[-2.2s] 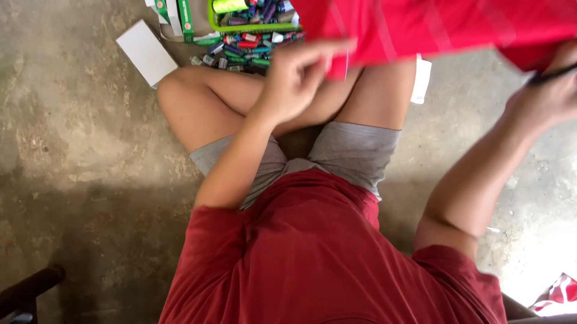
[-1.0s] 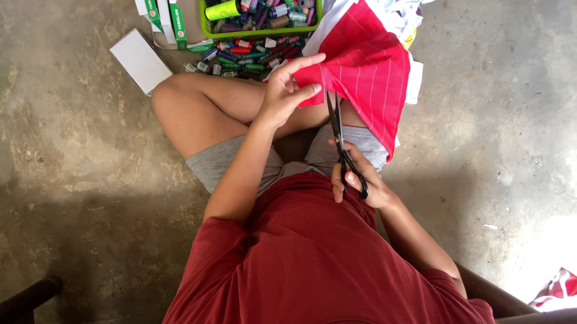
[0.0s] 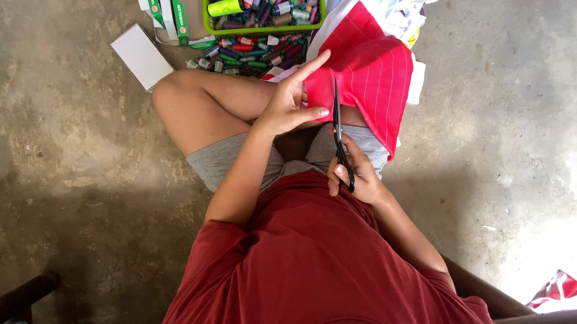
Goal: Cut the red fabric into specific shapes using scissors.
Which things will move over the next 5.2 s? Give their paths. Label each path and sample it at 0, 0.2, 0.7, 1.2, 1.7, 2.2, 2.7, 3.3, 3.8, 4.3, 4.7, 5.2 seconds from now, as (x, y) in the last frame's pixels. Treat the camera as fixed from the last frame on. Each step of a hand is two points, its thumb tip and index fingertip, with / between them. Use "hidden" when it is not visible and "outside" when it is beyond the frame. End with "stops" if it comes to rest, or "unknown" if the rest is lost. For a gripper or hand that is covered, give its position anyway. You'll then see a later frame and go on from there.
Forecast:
red striped fabric: (368, 74) (367, 74) (367, 73) (365, 73) (364, 73) (361, 76) (343, 85) (356, 115) (465, 44) (359, 95) (360, 87) (373, 92)
black scissors: (338, 135) (338, 135) (337, 136) (337, 135) (336, 135) (335, 138) (401, 120) (403, 111) outside (390, 111) (362, 102) (388, 47)
left hand: (331, 113)/(330, 55) (331, 113)/(330, 54) (330, 113)/(326, 52) (330, 114)/(326, 52) (330, 115)/(325, 53) (314, 85)/(309, 57) (308, 139)/(316, 136) (296, 113)/(309, 120) (355, 53)/(368, 56) (309, 109)/(314, 109) (290, 115)/(295, 114) (365, 158)/(355, 154)
right hand: (337, 168)/(331, 131) (336, 168)/(331, 130) (333, 168)/(331, 130) (331, 167)/(331, 130) (330, 167)/(331, 130) (336, 174)/(337, 136) (385, 127)/(404, 116) (396, 106)/(392, 106) (565, 99)/(555, 100) (376, 141)/(386, 107) (346, 127)/(355, 100) (362, 74)/(380, 49)

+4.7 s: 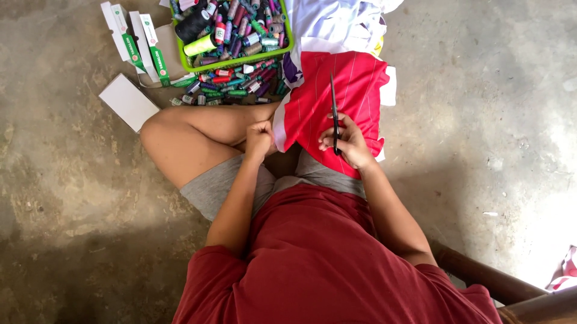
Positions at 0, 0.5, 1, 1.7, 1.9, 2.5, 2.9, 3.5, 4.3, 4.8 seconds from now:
black scissors: (334, 117) (346, 65) (309, 81) (283, 136) (286, 140) (327, 151) (313, 148) (292, 129) (299, 140) (319, 128)
left hand: (272, 139)/(276, 137) (344, 170)/(334, 167) (356, 181)/(353, 166) (281, 126)/(285, 113) (284, 130)/(287, 115) (325, 139)/(331, 130) (311, 132)/(315, 125) (302, 156)/(308, 148) (299, 157)/(303, 150) (298, 146)/(306, 137)
right hand: (324, 142)/(328, 117) (327, 92)/(339, 68) (305, 115)/(302, 82) (310, 178)/(312, 148) (335, 164)/(342, 139) (348, 148)/(331, 133) (336, 157)/(336, 153) (302, 155)/(304, 162) (300, 168)/(300, 153) (302, 159)/(302, 142)

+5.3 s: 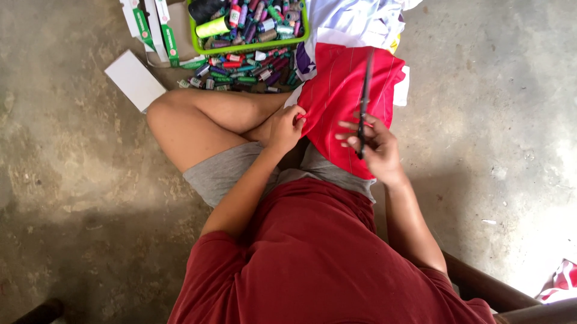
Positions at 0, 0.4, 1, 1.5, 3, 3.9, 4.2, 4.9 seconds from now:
red striped fabric: (344, 103) (337, 109) (338, 122) (379, 100) (344, 83) (340, 87) stops
black scissors: (363, 106) (375, 109) (387, 138) (471, 42) (323, 147) stops
left hand: (305, 118)/(302, 111) (290, 129)/(290, 130) (317, 176)/(313, 170) (318, 81)/(298, 103) (301, 99)/(301, 67) (308, 117)/(301, 63) (312, 121)/(297, 61) (313, 120)/(288, 58)
right hand: (346, 140)/(352, 115) (370, 134)/(386, 112) (392, 167)/(389, 143) (468, 62)/(468, 44) (338, 172)/(320, 146) (330, 174)/(319, 141) stops

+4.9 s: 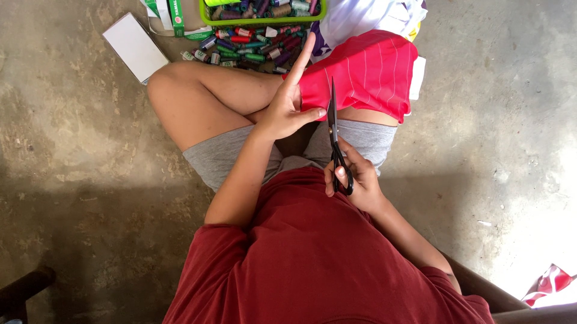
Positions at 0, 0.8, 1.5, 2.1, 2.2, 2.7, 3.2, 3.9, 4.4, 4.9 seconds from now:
red striped fabric: (365, 76) (364, 75) (362, 75) (362, 76) (362, 75) (355, 77) (355, 99) (448, 52) (382, 68) (382, 64)
black scissors: (334, 137) (333, 136) (331, 136) (330, 136) (331, 136) (385, 106) (400, 126) outside (451, 106) (360, 137)
left hand: (330, 109)/(311, 38) (331, 110)/(307, 35) (330, 111)/(305, 36) (327, 110)/(304, 37) (327, 110)/(303, 36) (309, 111)/(319, 101) (304, 141)/(319, 140) (353, 78)/(369, 67) (340, 95)/(348, 59) (339, 80)/(334, 19)
right hand: (338, 169)/(334, 134) (336, 169)/(334, 134) (331, 170)/(334, 135) (329, 170)/(334, 135) (329, 170)/(334, 135) (369, 134)/(389, 115) (391, 152)/(396, 130) outside (428, 143)/(442, 108) (383, 181)/(367, 132)

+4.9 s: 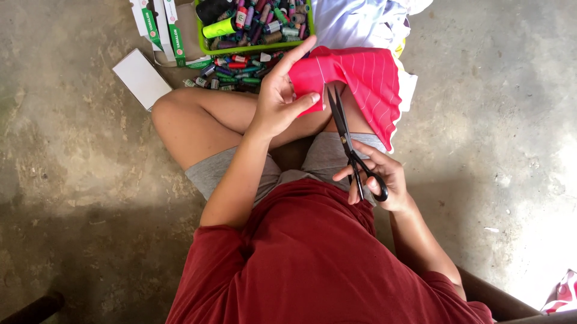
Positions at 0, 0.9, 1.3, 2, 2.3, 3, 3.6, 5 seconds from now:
red striped fabric: (359, 76) (353, 80) (351, 80) (347, 80) (347, 80) (346, 81) (348, 84) (409, 73)
black scissors: (347, 144) (339, 144) (338, 145) (337, 145) (336, 144) (333, 143) (398, 110) (567, 111)
left hand: (321, 93)/(312, 40) (324, 114)/(312, 46) (323, 115)/(312, 47) (323, 117)/(310, 49) (324, 118)/(310, 50) (321, 119)/(308, 50) (301, 106)/(292, 58) (309, 112)/(328, 103)
right hand: (371, 183)/(354, 140) (347, 188)/(346, 140) (343, 188)/(346, 141) (342, 188)/(345, 143) (339, 186)/(344, 144) (334, 184)/(342, 143) (368, 133)/(402, 110) (551, 90)/(576, 84)

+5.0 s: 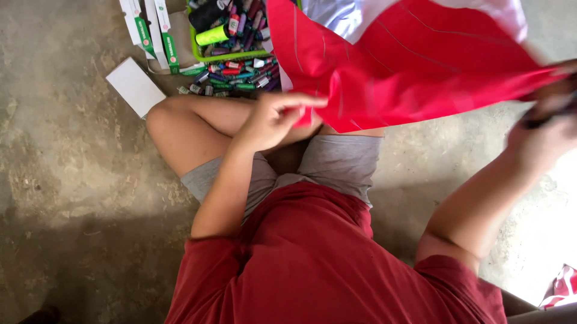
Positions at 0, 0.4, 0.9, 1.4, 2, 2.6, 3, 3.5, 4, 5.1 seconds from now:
red striped fabric: (401, 72) (350, 96) (360, 87) (352, 85) (350, 86) (348, 88) (347, 88) (346, 88) (344, 89) (375, 150)
black scissors: (554, 106) (388, 140) (345, 140) (329, 150) (329, 150) (329, 150) (328, 150) (327, 149) (326, 149) (500, 109)
left hand: (304, 112)/(323, 102) (297, 128)/(313, 114) (312, 99)/(315, 79) (312, 100)/(299, 50) (317, 108)/(291, 46) (319, 118)/(296, 52) (320, 120)/(297, 54) (320, 122)/(297, 56) (318, 123)/(297, 58) (308, 157)/(323, 136)
right hand: (539, 87)/(562, 80) (376, 144)/(380, 130) (346, 176)/(335, 141) (333, 185)/(325, 151) (329, 183)/(322, 148) (325, 183)/(322, 147) (321, 183)/(323, 147) (318, 181)/(322, 147) (316, 180)/(322, 147) (472, 148)/(478, 115)

